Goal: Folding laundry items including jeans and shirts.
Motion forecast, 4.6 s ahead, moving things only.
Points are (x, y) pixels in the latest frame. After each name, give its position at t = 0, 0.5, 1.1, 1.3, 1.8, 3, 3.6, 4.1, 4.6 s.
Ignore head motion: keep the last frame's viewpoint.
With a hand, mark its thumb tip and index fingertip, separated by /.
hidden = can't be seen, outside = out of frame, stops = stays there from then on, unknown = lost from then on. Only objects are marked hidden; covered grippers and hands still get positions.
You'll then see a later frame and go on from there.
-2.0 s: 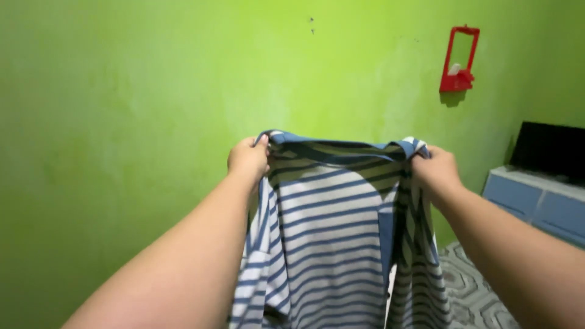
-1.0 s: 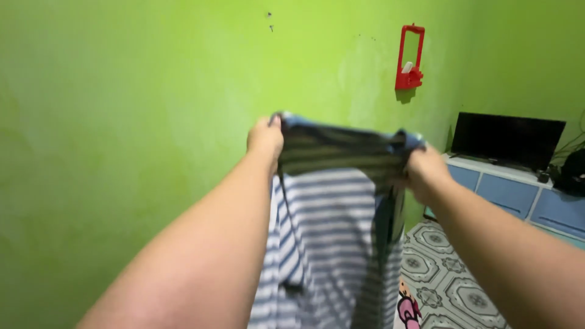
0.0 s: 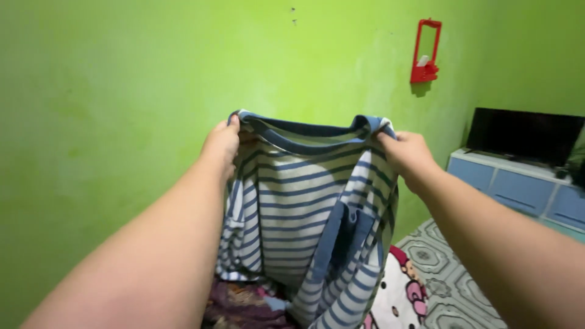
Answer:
blue and white striped shirt: (306, 215) (333, 211) (280, 196) (246, 232) (246, 276) (233, 289) (234, 296) (232, 294) (215, 288)
left hand: (235, 117)/(243, 122) (264, 116)/(268, 116) (163, 129)/(169, 121) (149, 164)/(158, 165) (135, 177)/(145, 211) (248, 287)/(235, 283) outside/(235, 311) (244, 309)/(241, 306) (256, 311)/(230, 286)
right hand: (380, 134)/(378, 145) (404, 136)/(409, 146) (272, 138)/(285, 148) (232, 188)/(241, 194) (210, 214)/(216, 222) (302, 224)/(292, 254) (277, 279)/(275, 273) (280, 324)/(275, 288) (229, 258)/(220, 258)

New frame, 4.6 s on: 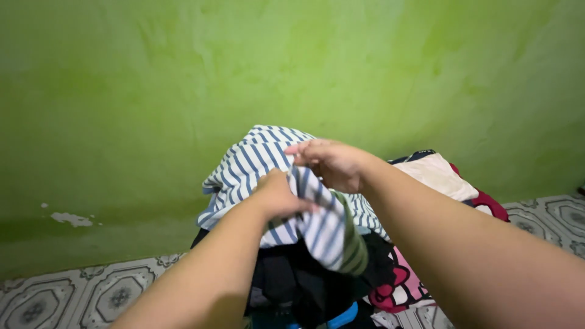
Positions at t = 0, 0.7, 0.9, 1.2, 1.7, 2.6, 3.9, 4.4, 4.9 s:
blue and white striped shirt: (279, 178) (286, 172) (289, 171) (288, 172) (285, 168) (279, 183) (299, 199) (272, 200) (254, 195)
left hand: (314, 213)/(293, 180) (252, 129)/(265, 143) (254, 128)/(269, 142) (258, 122)/(272, 140) (228, 112)/(241, 129) (166, 141)/(173, 157) (215, 130)/(219, 143) (225, 121)/(227, 125) (213, 136)/(209, 122)
right hand: (299, 154)/(288, 151) (310, 197)/(312, 169) (302, 186)/(300, 171) (317, 188)/(317, 178) (326, 172)/(327, 168) (399, 190)/(394, 186) (381, 181)/(389, 172) (248, 152)/(266, 148) (251, 141)/(253, 140)

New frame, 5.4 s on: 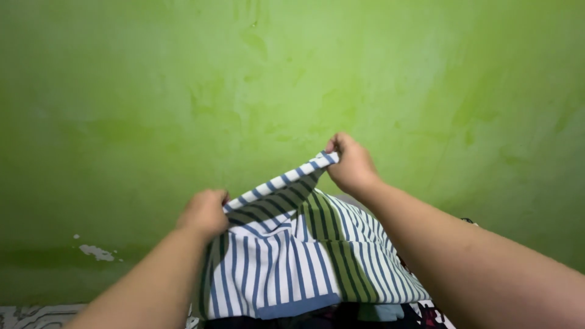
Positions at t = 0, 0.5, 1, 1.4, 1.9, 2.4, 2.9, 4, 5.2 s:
blue and white striped shirt: (297, 242) (304, 250) (300, 238) (299, 232) (305, 241) (309, 238) (310, 247) (318, 242) (325, 238)
left hand: (221, 212)/(229, 203) (219, 245)/(220, 235) (216, 268)/(221, 260) (209, 295)/(210, 282) (276, 258)/(263, 242) (290, 243)/(267, 242) (263, 179)/(263, 199) (294, 198)/(295, 199) (305, 196)/(293, 181)
right hand: (330, 164)/(329, 153) (360, 184)/(359, 177) (381, 229)/(375, 224) (387, 253)/(378, 252) (349, 235)/(362, 249) (370, 225)/(388, 219) (360, 178)/(357, 188) (323, 194)/(324, 201) (351, 207)/(352, 201)

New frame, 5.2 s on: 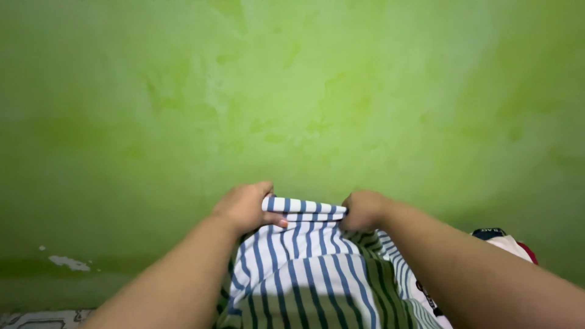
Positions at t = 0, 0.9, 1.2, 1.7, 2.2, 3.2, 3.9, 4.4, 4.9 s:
blue and white striped shirt: (311, 270) (295, 274) (296, 275) (302, 272) (311, 270) (325, 264) (323, 269) (328, 278) (331, 277)
left hand: (284, 220)/(270, 198) (236, 258)/(240, 227) (252, 260)/(255, 224) (250, 236)/(252, 226) (263, 232)/(264, 217) (285, 204)/(265, 177) (260, 185)/(254, 184) (281, 213)/(275, 193) (273, 196)/(270, 197)
right hand: (344, 229)/(346, 219) (371, 275)/(369, 248) (352, 255)/(347, 240) (359, 234)/(357, 233) (368, 201)/(371, 199) (422, 203)/(418, 195) (429, 199)/(426, 190) (423, 203)/(419, 197) (400, 220)/(418, 213)

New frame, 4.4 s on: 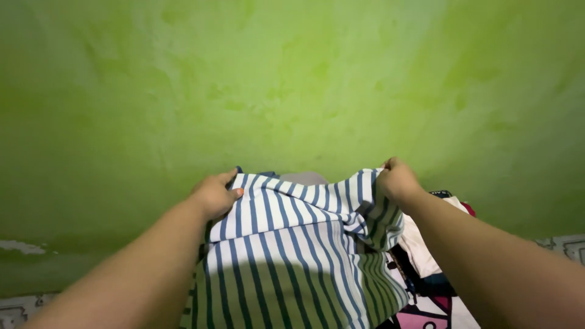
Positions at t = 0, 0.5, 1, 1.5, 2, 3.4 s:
blue and white striped shirt: (292, 251) (293, 251) (305, 246) (304, 244) (298, 228) (268, 246)
left hand: (243, 191)/(237, 170) (233, 173)/(230, 175) (245, 199)/(243, 201) (242, 184)/(238, 188) (235, 138)/(216, 133) (165, 133)/(173, 144)
right hand: (385, 175)/(382, 170) (361, 193)/(379, 185) (397, 193)/(393, 169) (414, 181)/(403, 172) (407, 167)/(406, 157) (328, 138)/(320, 162)

